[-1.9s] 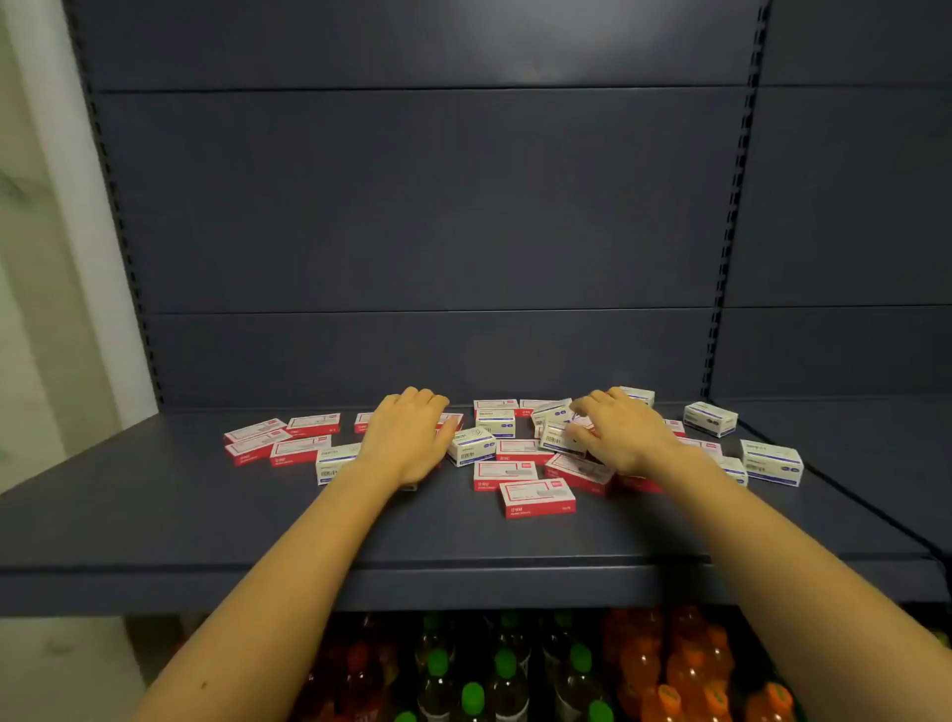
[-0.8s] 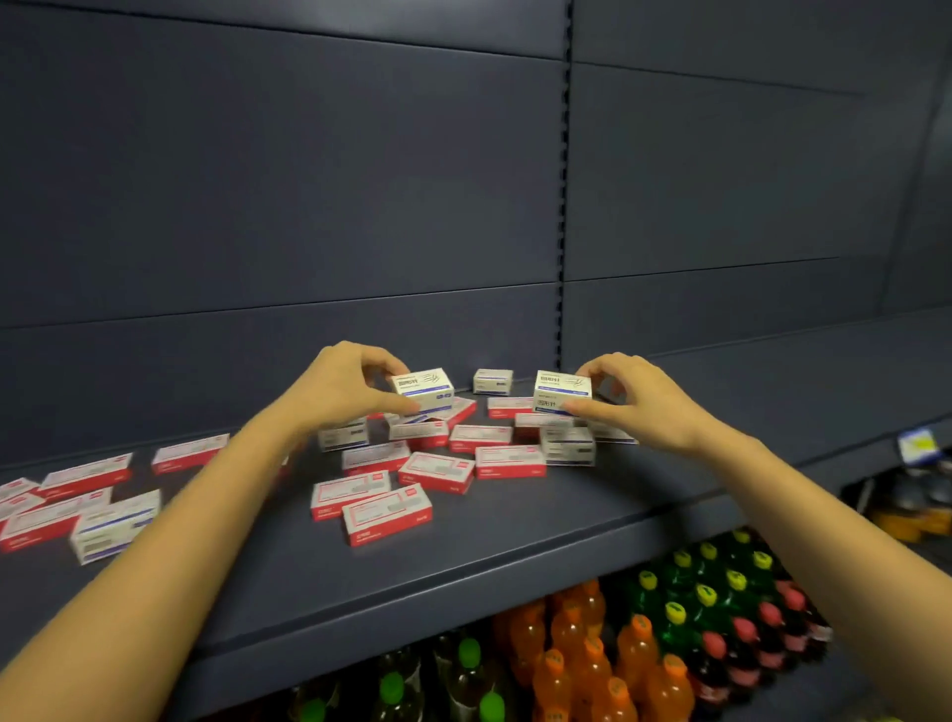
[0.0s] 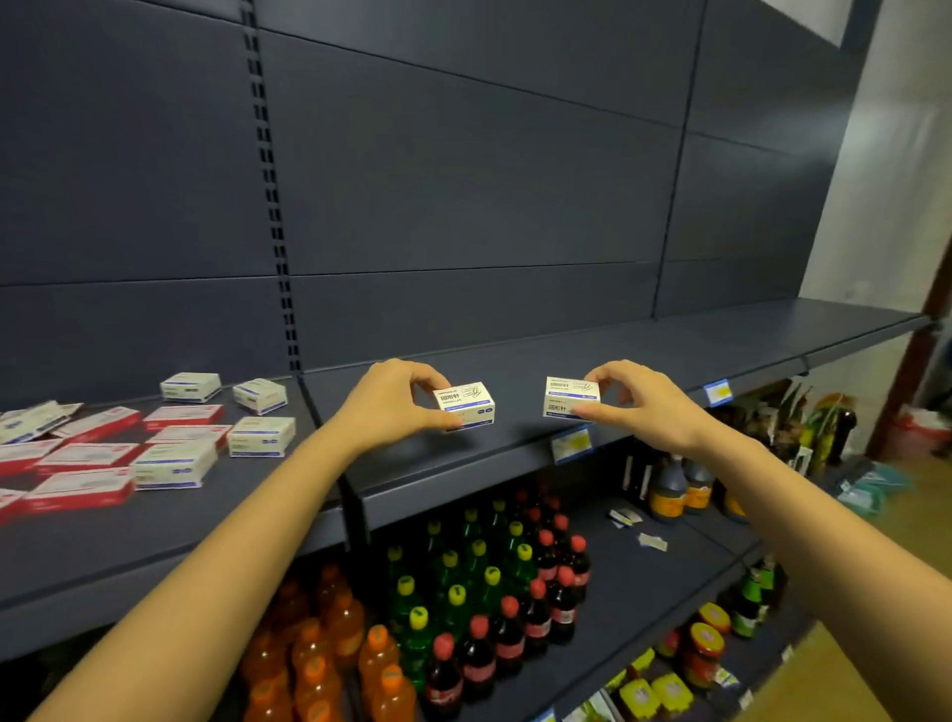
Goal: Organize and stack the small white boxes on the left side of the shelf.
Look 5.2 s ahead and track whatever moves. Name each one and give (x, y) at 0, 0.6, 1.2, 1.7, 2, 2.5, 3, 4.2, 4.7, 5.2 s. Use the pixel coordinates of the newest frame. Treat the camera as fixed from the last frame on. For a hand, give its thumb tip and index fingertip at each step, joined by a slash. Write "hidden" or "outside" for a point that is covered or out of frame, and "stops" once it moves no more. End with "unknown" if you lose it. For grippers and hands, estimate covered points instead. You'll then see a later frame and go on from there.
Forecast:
small white box with blue stripe: (466, 405) (516, 398) stops
small white box with blue stripe: (571, 397) (588, 376) (555, 386) stops
small white box with blue stripe: (174, 464) (174, 464) (174, 464) (174, 464) (174, 464) (174, 464) (178, 464) (518, 371) stops
small white box with blue stripe: (262, 436) (262, 436) (262, 436) (262, 436) (262, 436) (262, 436) (309, 414) (563, 356) (554, 371) (554, 371)
left hand: (464, 419)/(458, 397) (518, 405)/(505, 387) (510, 385)/(497, 377) (362, 402)/(335, 402) (202, 468)/(164, 465) (65, 477)/(55, 462) (184, 484)/(188, 429) (539, 377)/(515, 363) (500, 350)/(482, 355) (304, 396)/(293, 403)
right hand: (574, 405)/(578, 388) (593, 379)/(588, 364) (561, 389)/(546, 374) (461, 376)/(434, 359) (348, 416)/(319, 395) (249, 452)/(276, 408) (308, 425)/(323, 395) (571, 365)/(564, 350) (557, 359)/(542, 333) (409, 363)/(389, 347)

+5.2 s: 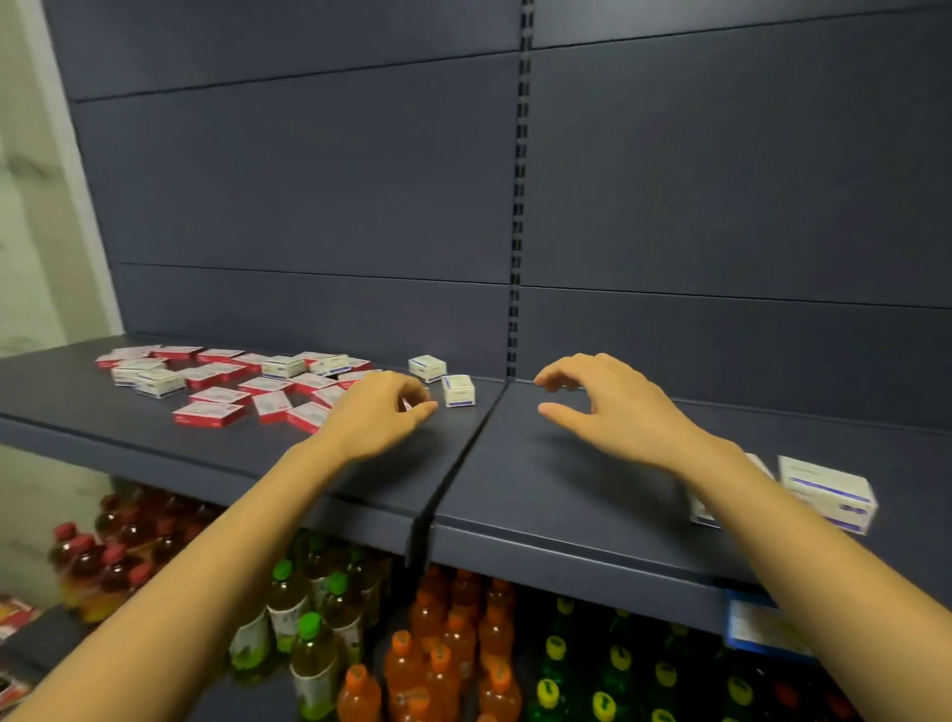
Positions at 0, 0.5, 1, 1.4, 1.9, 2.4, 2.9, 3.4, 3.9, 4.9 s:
small white box with blue stripe: (458, 390) (454, 388) (474, 386) (524, 368) (825, 389) (928, 548) stops
small red and white box: (387, 407) (387, 407) (384, 407) (405, 391) (591, 374) (777, 417) outside outside outside outside
left hand: (435, 400)/(433, 403) (338, 378)/(342, 376) (368, 410)/(398, 392) (400, 402)/(416, 387) (593, 393)/(604, 363) (785, 440)/(779, 395) outside outside outside (288, 557)/(274, 528)
right hand: (538, 399)/(530, 375) (429, 382)/(465, 365) (457, 386)/(477, 370) (501, 375)/(517, 354) (819, 416)/(825, 374) (946, 574)/(937, 515) outside outside outside (439, 528)/(431, 490)

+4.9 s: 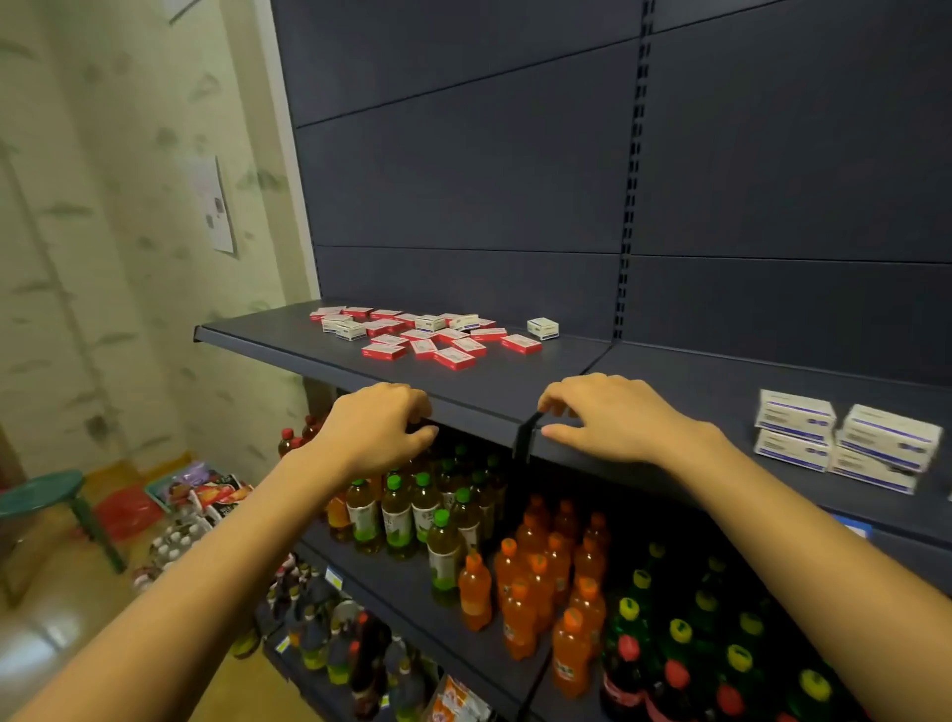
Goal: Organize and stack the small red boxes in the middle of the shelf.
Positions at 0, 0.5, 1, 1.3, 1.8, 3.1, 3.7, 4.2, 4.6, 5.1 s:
small red and white box: (424, 348) (424, 348) (424, 348) (424, 349) (442, 333) outside outside outside outside outside
small red and white box: (455, 357) (455, 357) (455, 357) (463, 351) (498, 356) outside outside outside outside outside
left hand: (441, 420)/(432, 406) (403, 354)/(399, 349) (406, 324)/(414, 321) (409, 339)/(432, 335) (430, 338)/(445, 331) outside outside outside outside (863, 515)/(796, 480)
right hand: (535, 416)/(532, 396) (452, 353)/(485, 353) (437, 357)/(467, 349) (445, 347)/(472, 338) (477, 355)/(508, 347) outside outside outside outside outside

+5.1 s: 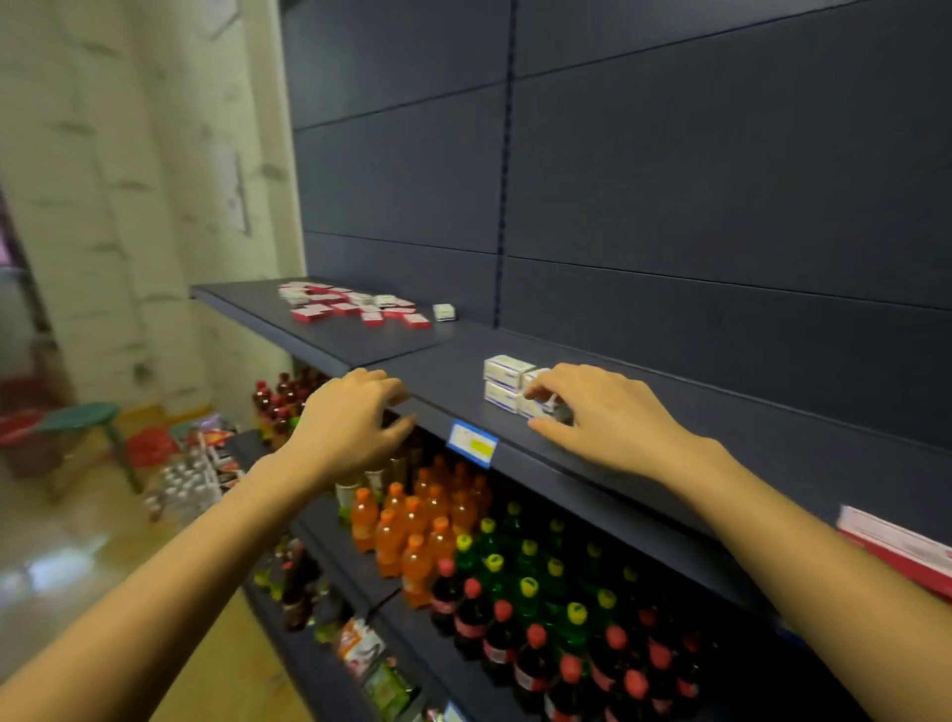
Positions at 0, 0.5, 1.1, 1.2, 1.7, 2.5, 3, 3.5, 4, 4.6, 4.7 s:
small red and white box: (309, 313) (309, 313) (309, 313) (309, 313) (309, 313) (305, 311) (346, 309) (402, 381) (584, 460) (855, 503) (886, 514)
small red and white box: (372, 317) (372, 317) (372, 317) (372, 317) (367, 316) (355, 317) (371, 341) (439, 442) (717, 614) outside outside
left hand: (421, 406)/(410, 389) (281, 356)/(282, 345) (269, 314)/(272, 310) (276, 306)/(279, 303) (293, 301)/(298, 297) (294, 311)/(307, 301) (334, 313)/(349, 298) (386, 387)/(413, 363) (569, 472)/(596, 439) (850, 520)/(857, 481) (876, 531)/(881, 491)
right hand: (524, 409)/(518, 380) (343, 356)/(350, 342) (327, 313)/(340, 311) (335, 308)/(353, 311) (357, 318)/(373, 318) (336, 315)/(358, 307) (348, 339)/(375, 329) (400, 442)/(449, 419) (661, 611)/(740, 577) outside outside

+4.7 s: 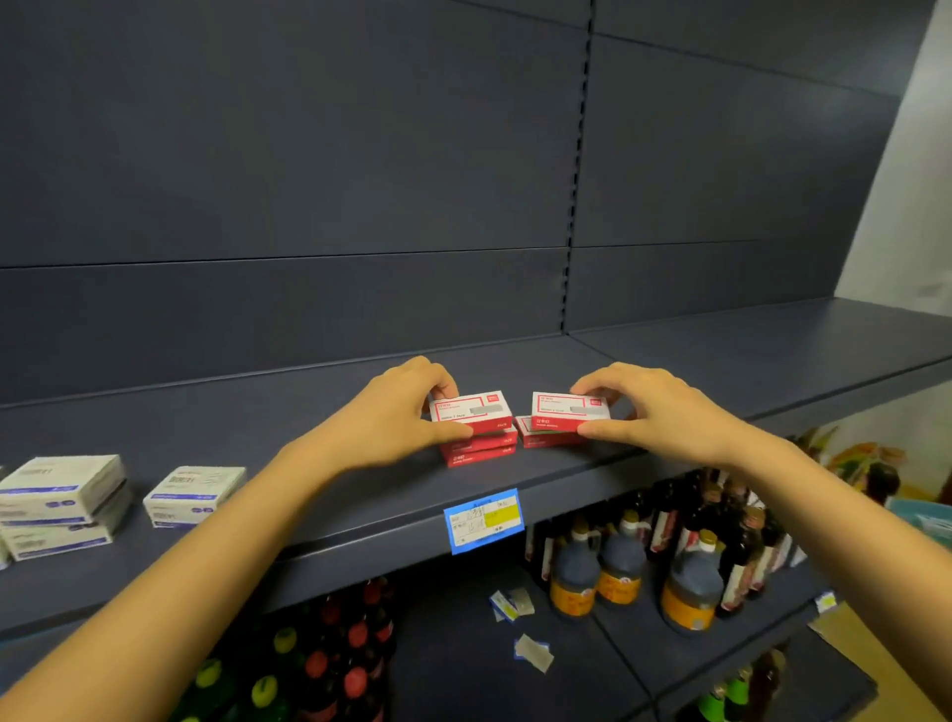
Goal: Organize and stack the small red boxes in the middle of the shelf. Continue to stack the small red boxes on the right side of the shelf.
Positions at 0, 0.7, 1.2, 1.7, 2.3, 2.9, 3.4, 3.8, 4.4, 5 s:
small red and white box: (570, 412) (548, 420) stops
left hand: (472, 427)/(458, 397) (389, 400)/(372, 391) outside unknown
right hand: (573, 423)/(565, 390) (526, 392)/(498, 361) (198, 526)/(138, 496) outside outside outside outside outside outside outside

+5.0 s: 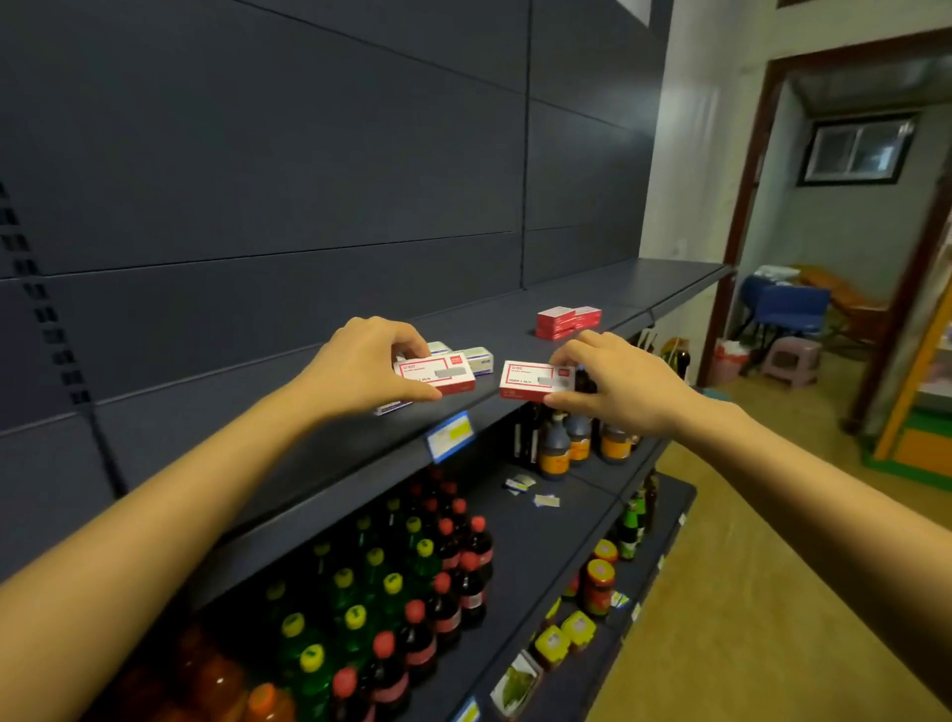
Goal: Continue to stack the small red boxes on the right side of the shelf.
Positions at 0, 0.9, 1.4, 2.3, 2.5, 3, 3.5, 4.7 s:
small red and white box: (436, 374) (570, 293) (578, 296) (596, 293) hidden hidden hidden hidden
small red and white box: (537, 380) (621, 304) (593, 293) (617, 294) hidden hidden hidden hidden
left hand: (442, 392)/(432, 357) (567, 306)/(551, 293) (566, 309)/(549, 302) (497, 340)/(465, 337) (462, 397)/(419, 406) outside unknown
right hand: (541, 391)/(546, 355) (624, 308)/(621, 293) (594, 297)/(581, 286) (530, 317)/(501, 301) (498, 350)/(458, 334) (183, 527)/(89, 505) outside outside

